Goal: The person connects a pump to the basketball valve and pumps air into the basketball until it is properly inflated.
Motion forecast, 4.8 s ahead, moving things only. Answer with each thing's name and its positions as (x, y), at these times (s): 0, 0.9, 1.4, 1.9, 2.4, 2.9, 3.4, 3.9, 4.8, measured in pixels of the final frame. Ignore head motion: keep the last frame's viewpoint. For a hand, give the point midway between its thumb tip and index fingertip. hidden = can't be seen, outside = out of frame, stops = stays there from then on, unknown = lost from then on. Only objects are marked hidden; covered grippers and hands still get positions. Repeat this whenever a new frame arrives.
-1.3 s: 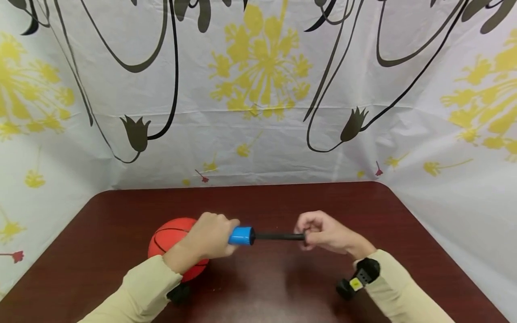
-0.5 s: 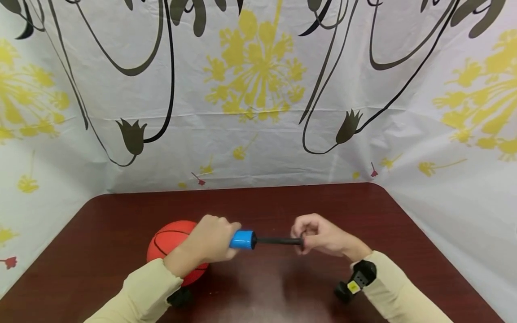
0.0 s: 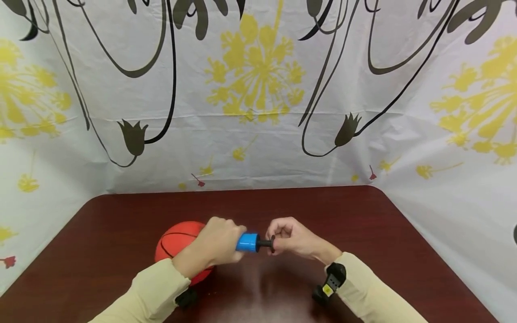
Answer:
small orange basketball: (186, 252) (179, 247) (171, 245) (173, 251) (186, 249) (177, 254) (175, 250) (189, 249) (179, 256)
blue hand pump: (242, 241) (239, 245) (236, 239) (232, 238) (242, 241) (238, 244) (235, 240) (247, 244) (241, 247)
right hand: (279, 246) (276, 250) (299, 241) (305, 240) (279, 243) (289, 247) (301, 244) unknown

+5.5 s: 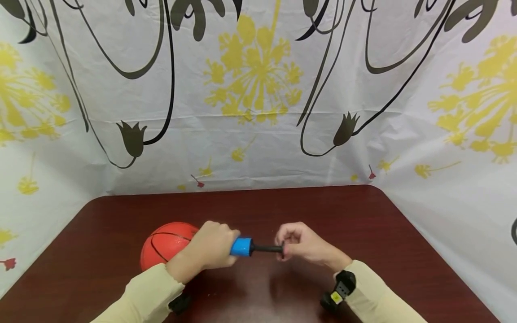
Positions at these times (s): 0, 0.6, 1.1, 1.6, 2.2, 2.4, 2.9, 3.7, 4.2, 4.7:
small orange basketball: (172, 253) (183, 251) (188, 244) (195, 240) (208, 226) (212, 226) (221, 221) (223, 213) (220, 214) (182, 208)
blue hand pump: (236, 246) (242, 248) (252, 250) (251, 245) (252, 234) (256, 236) (265, 244) (263, 241) (260, 246) (286, 263)
left hand: (238, 250) (242, 250) (251, 251) (253, 241) (213, 219) (219, 219) (234, 220) (235, 216) (230, 214) (197, 207)
right hand: (286, 251) (275, 251) (256, 261) (260, 257) (264, 249) (268, 251) (260, 248) (257, 245) (256, 248) (278, 263)

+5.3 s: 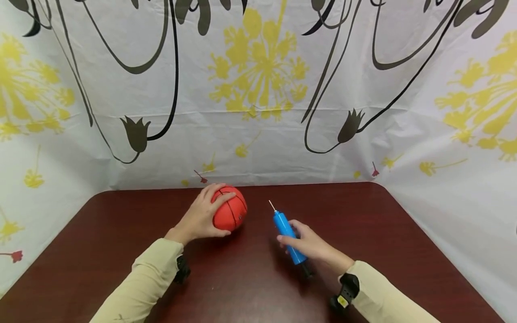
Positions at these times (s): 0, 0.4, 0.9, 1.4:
blue hand pump: (290, 239) (281, 234) (273, 233) (273, 234)
right hand: (285, 234) (278, 228) (273, 227) (273, 226)

